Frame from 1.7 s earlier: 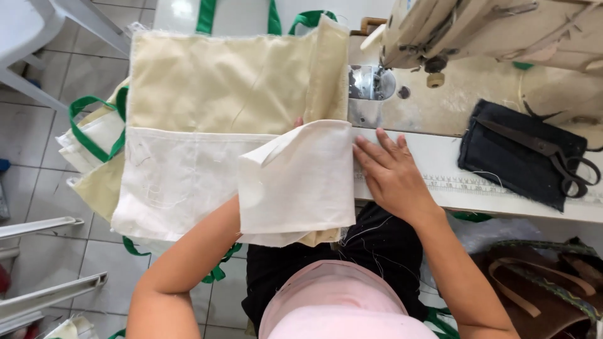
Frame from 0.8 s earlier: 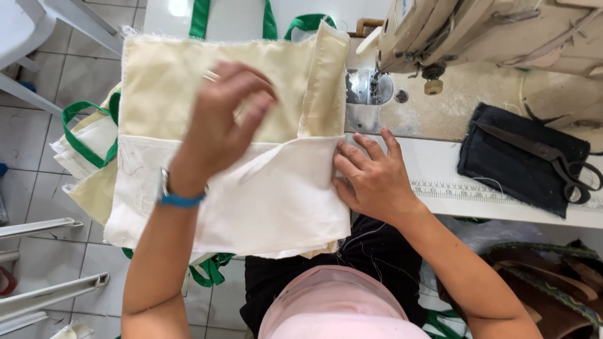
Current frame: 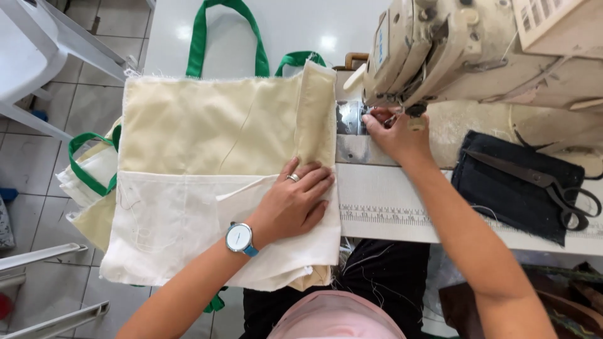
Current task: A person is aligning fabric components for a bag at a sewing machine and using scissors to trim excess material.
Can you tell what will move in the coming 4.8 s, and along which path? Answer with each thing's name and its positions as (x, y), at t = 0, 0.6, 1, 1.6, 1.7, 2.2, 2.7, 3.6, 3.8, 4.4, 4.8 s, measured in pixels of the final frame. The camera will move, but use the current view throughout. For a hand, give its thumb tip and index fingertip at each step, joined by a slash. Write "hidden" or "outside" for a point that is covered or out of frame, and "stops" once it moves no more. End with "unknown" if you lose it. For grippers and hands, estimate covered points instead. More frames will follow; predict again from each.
cream and white fabric bag with green handles: (226, 176) (227, 175) (226, 174) (247, 147) (253, 138) (258, 120) (258, 119) (255, 119) (257, 119) (258, 116) (261, 115)
left hand: (326, 206)/(332, 182) (325, 205)/(331, 182) (323, 206)/(331, 182) (346, 177)/(351, 154) (351, 168)/(356, 146) (354, 154)/(359, 133) stops
right hand: (363, 121)/(371, 114) (368, 140)/(377, 135) (358, 129)/(382, 111) (376, 126)/(381, 123) (384, 122)/(389, 116) (388, 117)/(397, 116) (402, 113)/(414, 118) (573, 156)/(589, 149) (415, 151)/(423, 133) (396, 118)/(387, 122) (400, 113)/(400, 112)

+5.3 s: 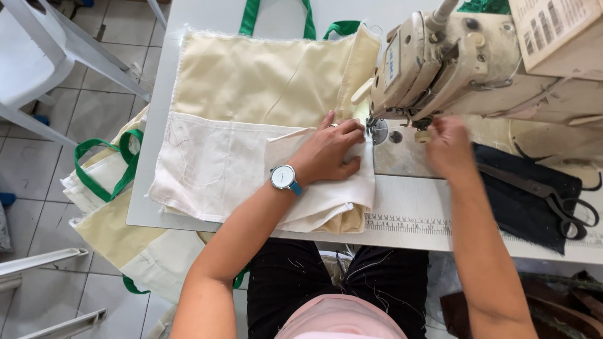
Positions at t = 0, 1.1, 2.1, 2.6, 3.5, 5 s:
cream and white fabric bag with green handles: (269, 126) (266, 126) (271, 132) (274, 129) (272, 127) (271, 86)
large black scissors: (541, 190) (428, 167) (524, 194) stops
left hand: (357, 163)/(361, 144) (357, 163)/(361, 143) (354, 204)/(366, 195) (353, 195)/(357, 199) (364, 209)/(371, 174) (361, 170)/(373, 154)
right hand: (430, 123)/(428, 134) (386, 141)/(395, 144) (394, 216)/(393, 217) (379, 228)/(368, 222) (372, 227)/(362, 221) (376, 173)/(366, 166)

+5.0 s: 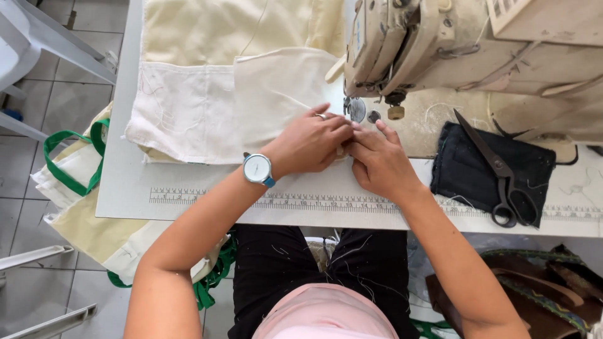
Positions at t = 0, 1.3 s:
cream and white fabric bag with green handles: (241, 66) (239, 49)
left hand: (339, 152)/(350, 136) (335, 135)/(328, 123)
right hand: (353, 155)/(343, 148) (558, 135)/(563, 129)

